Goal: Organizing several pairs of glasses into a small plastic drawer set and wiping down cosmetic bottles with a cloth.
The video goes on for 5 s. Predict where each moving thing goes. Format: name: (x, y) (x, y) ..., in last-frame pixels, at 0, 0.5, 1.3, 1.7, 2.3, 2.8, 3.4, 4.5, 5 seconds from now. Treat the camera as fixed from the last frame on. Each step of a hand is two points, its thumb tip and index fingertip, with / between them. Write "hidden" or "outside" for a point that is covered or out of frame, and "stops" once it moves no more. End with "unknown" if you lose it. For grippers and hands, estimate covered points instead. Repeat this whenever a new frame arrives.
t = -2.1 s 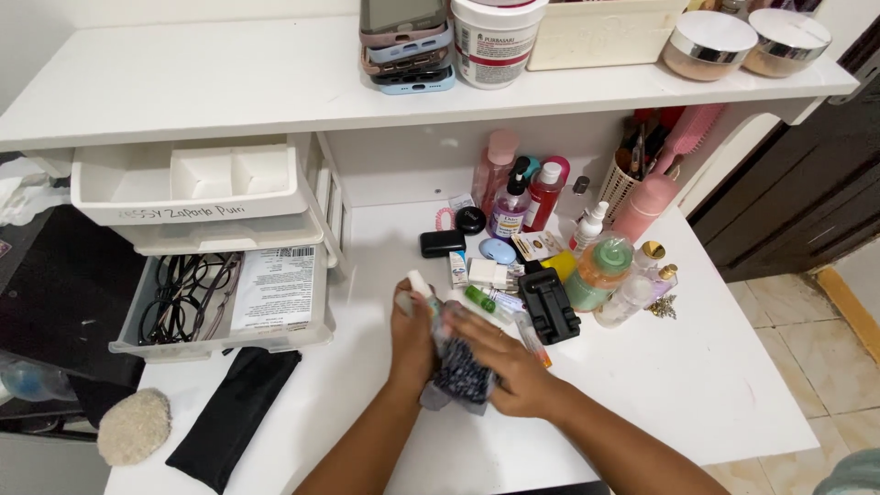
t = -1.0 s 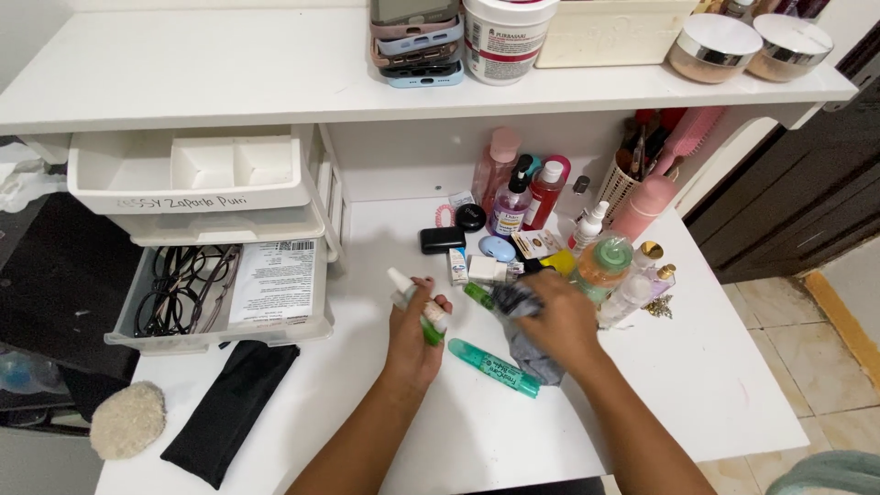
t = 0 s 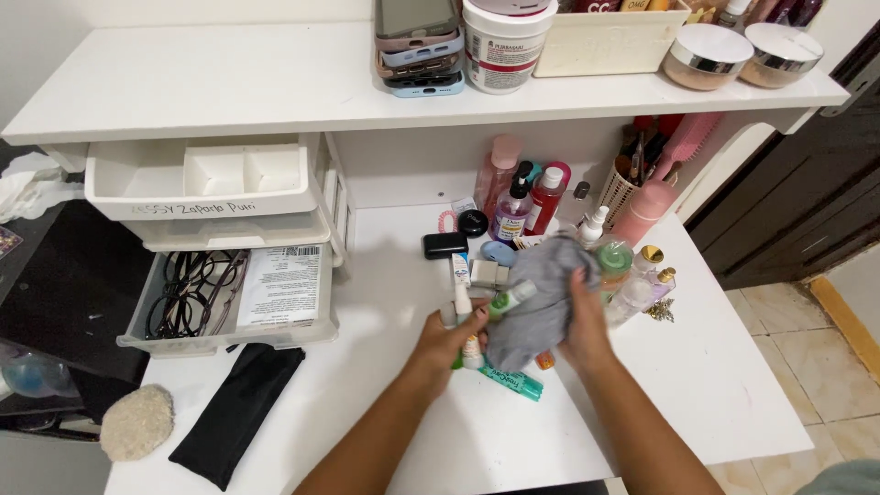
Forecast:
grey and dark patterned cloth: (539, 302) (557, 373) (511, 342) (509, 357) (504, 348) (498, 349) hidden (541, 312) (508, 332)
bunch of small white and green spray bottles: (466, 330) (505, 378) (467, 321) (458, 313) (440, 319) (456, 328) (439, 313) (481, 334) (478, 337)
slim green spray bottle with clear cap: (510, 298) (538, 365) (506, 292) (488, 308) (458, 312) (454, 315) (449, 319) hidden hidden
slim orange spray bottle with clear cap: (545, 359) (545, 359) (545, 359) (545, 359) (545, 359) (545, 359) (545, 359) (509, 337) (507, 339)
left hand: (486, 312)/(491, 306) (529, 356)/(530, 372) (497, 327)/(493, 315) (486, 315)/(485, 292) (428, 285)/(447, 282) (463, 301)/(480, 290) (453, 294)/(439, 269) (514, 343)/(497, 322) (507, 341)/(489, 314)
right hand: (573, 270)/(569, 249) (598, 296)/(572, 330) (506, 320)/(502, 262) (510, 321)/(501, 327) (491, 349)/(500, 315) (498, 360)/(489, 329) (532, 311)/(540, 294) (577, 323)/(558, 264) (496, 344)/(497, 297)

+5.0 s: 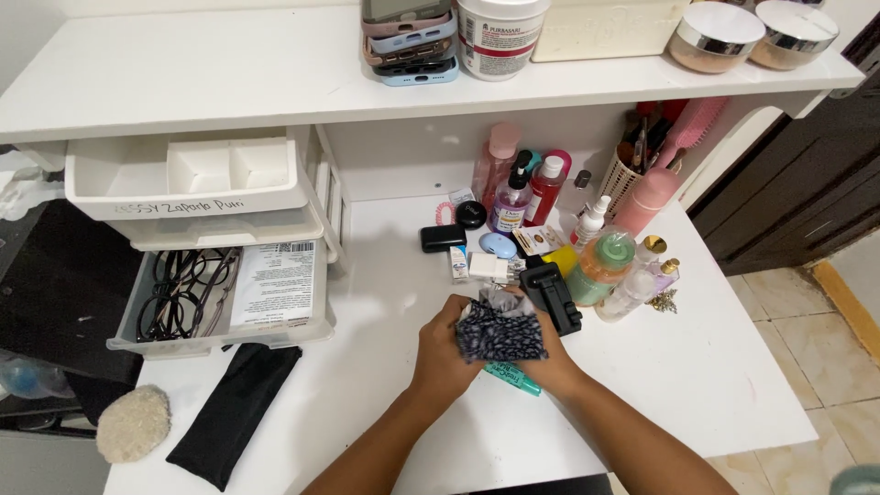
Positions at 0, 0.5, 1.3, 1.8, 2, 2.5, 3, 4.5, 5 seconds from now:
grey and dark patterned cloth: (500, 329) (567, 314) (549, 330) (500, 326) (497, 326) (484, 317) (496, 319) (492, 306) (476, 317)
bunch of small white and green spray bottles: (469, 335) (467, 338) (487, 358) (451, 325) (456, 327) (440, 319) (427, 338) stops
slim green spray bottle with clear cap: hidden hidden hidden hidden hidden (508, 435) (508, 435) (461, 315) (467, 326)
slim orange spray bottle with clear cap: (498, 341) (496, 343) (513, 387) hidden hidden hidden (456, 331) (443, 337) (452, 339)
left hand: (499, 339)/(479, 312) (497, 336)/(484, 314) (520, 373)/(521, 331) (478, 325)/(462, 295) (478, 329)/(468, 300) (460, 313)/(448, 296) (436, 318)/(440, 311) (451, 323)/(441, 301) (456, 324)/(439, 305)
right hand: (488, 342)/(489, 294) (565, 299)/(559, 311) (538, 313)/(529, 299) (488, 352)/(497, 283) (488, 339)/(500, 289) (491, 338)/(492, 290) (497, 335)/(486, 288) (536, 275)/(498, 277) (491, 337)/(479, 299)

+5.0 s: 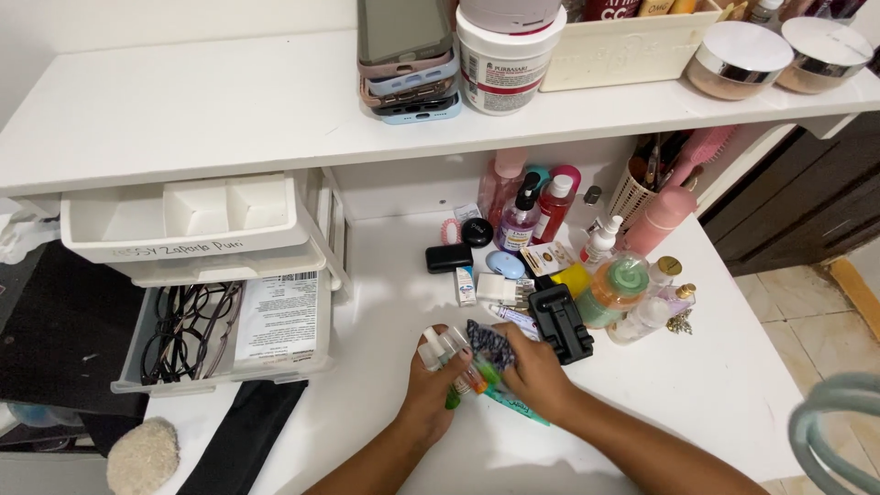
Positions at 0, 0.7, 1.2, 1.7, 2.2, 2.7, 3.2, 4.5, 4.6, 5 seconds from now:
grey and dark patterned cloth: (490, 344) (502, 352) (508, 360) (521, 337) (524, 349) (512, 358) (535, 336) (530, 356) stops
bunch of small white and green spray bottles: (440, 362) (438, 354) (433, 349) (456, 369) (463, 370) (472, 375) (459, 383) (471, 374) stops
slim green spray bottle with clear cap: (481, 366) (462, 343) (462, 346) (490, 392) (495, 395) (503, 408) (543, 384) (490, 383) (491, 384) (494, 391)
slim orange spray bottle with clear cap: (465, 367) (468, 361) (465, 363) (476, 388) (478, 390) (486, 402) (481, 393) (494, 404) stops
left hand: (469, 354)/(450, 332) (461, 347)/(448, 320) (464, 353)/(451, 324) (487, 387)/(484, 351) (498, 391)/(488, 358) (509, 400)/(495, 368) (481, 369)/(487, 350) (486, 359)/(499, 351) (488, 360)/(495, 351) (489, 374)/(500, 354)
right hand: (506, 365)/(493, 325) (498, 376)/(492, 329) (505, 379)/(495, 346) (523, 346)/(503, 317) (509, 360)/(505, 348) (506, 374)/(500, 353) (539, 325)/(542, 343) (517, 356)/(502, 343) (517, 356)/(502, 345) (539, 364)/(507, 353)

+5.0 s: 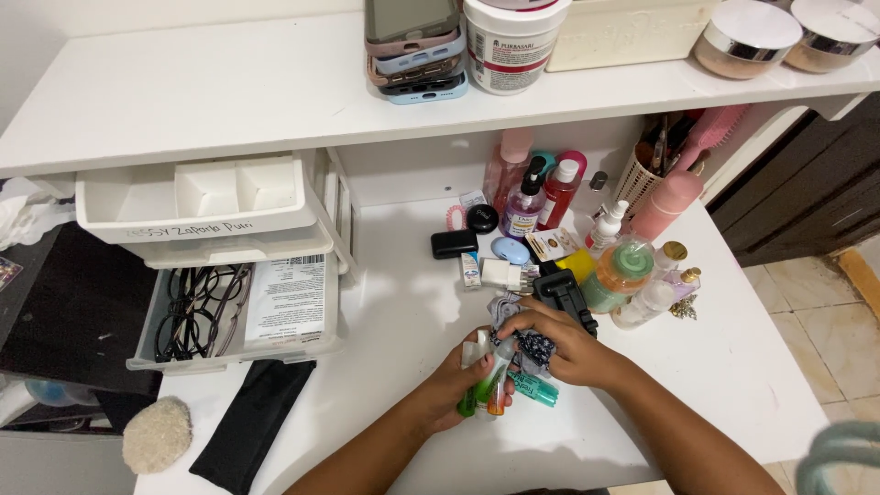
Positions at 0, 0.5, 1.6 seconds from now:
bunch of small white and green spray bottles: (473, 360) (476, 357) (474, 388)
left hand: (489, 355)/(500, 337) (481, 338)/(506, 345) (476, 333)/(502, 357)
right hand: (538, 346)/(507, 335) (556, 350)/(509, 330) (539, 343)/(490, 322)

